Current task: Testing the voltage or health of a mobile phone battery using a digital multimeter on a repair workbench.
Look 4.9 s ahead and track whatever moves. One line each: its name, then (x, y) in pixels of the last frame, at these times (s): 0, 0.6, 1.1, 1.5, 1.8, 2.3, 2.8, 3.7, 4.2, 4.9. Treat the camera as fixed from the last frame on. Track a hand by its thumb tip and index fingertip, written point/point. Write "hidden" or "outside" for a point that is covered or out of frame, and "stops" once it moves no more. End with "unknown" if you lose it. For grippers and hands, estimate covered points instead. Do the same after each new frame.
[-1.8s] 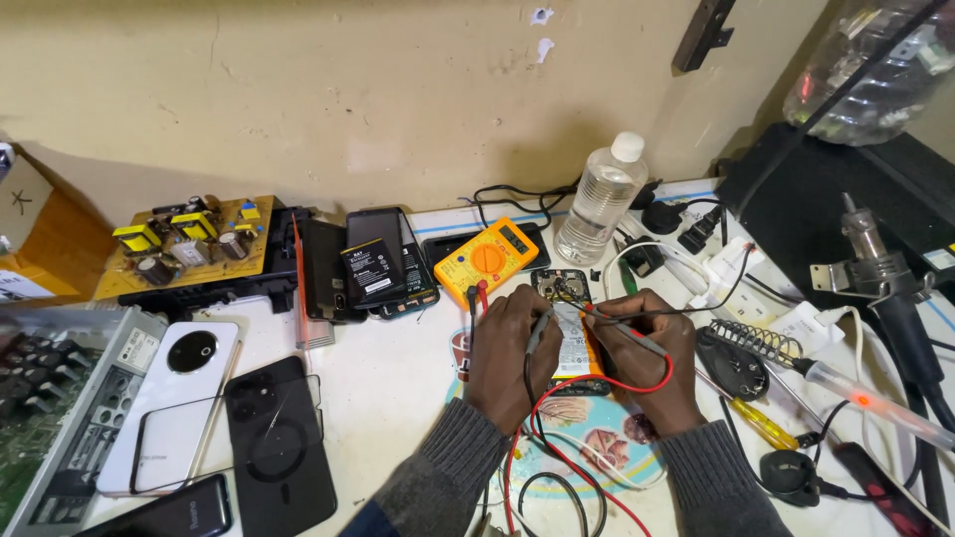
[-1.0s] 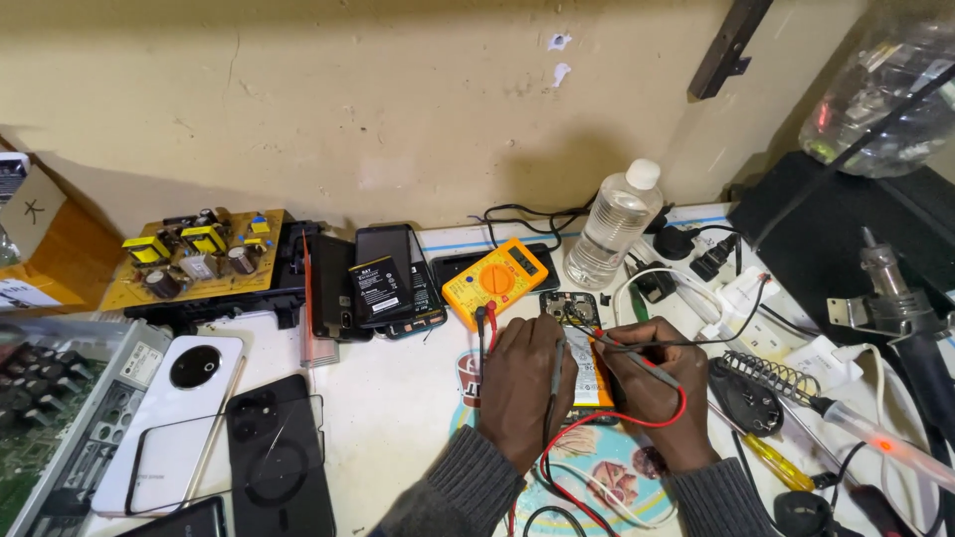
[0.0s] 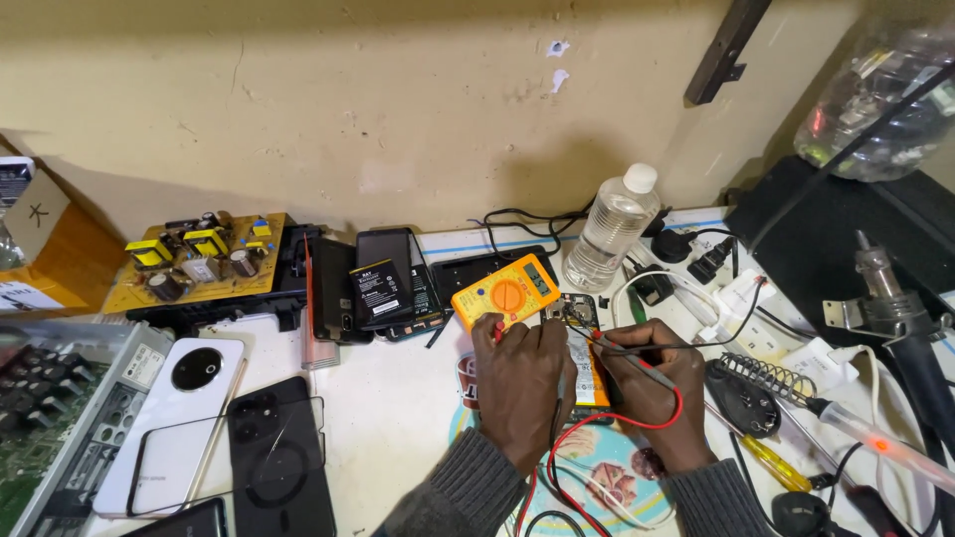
left hand: (558, 352)/(560, 350) (540, 356)/(558, 357) (559, 351)/(571, 341) (550, 376)/(566, 352) (557, 356)/(562, 351) (563, 348)/(564, 350) stops

